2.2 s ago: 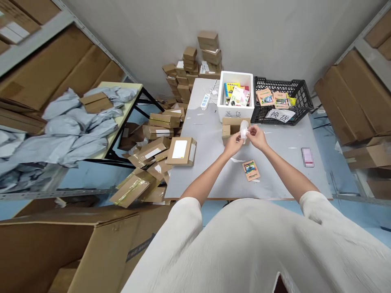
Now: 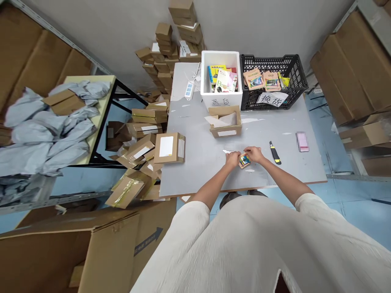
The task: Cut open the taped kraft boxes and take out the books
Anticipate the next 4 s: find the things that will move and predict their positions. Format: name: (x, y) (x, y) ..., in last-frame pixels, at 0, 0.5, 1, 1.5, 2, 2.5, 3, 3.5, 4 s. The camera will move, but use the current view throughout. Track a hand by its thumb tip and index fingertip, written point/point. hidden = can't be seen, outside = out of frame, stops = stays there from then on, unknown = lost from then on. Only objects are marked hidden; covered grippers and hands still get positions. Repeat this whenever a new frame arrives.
small peach-colored picture book: (244, 160) (243, 152) (241, 151) (240, 153) (239, 154) (239, 156) (238, 155) (256, 145) (282, 118)
left hand: (241, 157)/(241, 157) (238, 156)/(238, 157) (242, 147)/(244, 150) (237, 148)/(237, 151) (239, 147)/(239, 152) (233, 151)/(233, 154) (232, 150)/(232, 155) (248, 143)/(246, 148) (269, 126)/(266, 130)
right hand: (248, 153)/(244, 151) (248, 154)/(249, 154) (243, 154)/(242, 153) (244, 154)/(246, 154) (242, 157)/(240, 155) (242, 153)/(244, 149) (245, 153)/(248, 152) (260, 144)/(262, 143) (277, 129)/(276, 131)

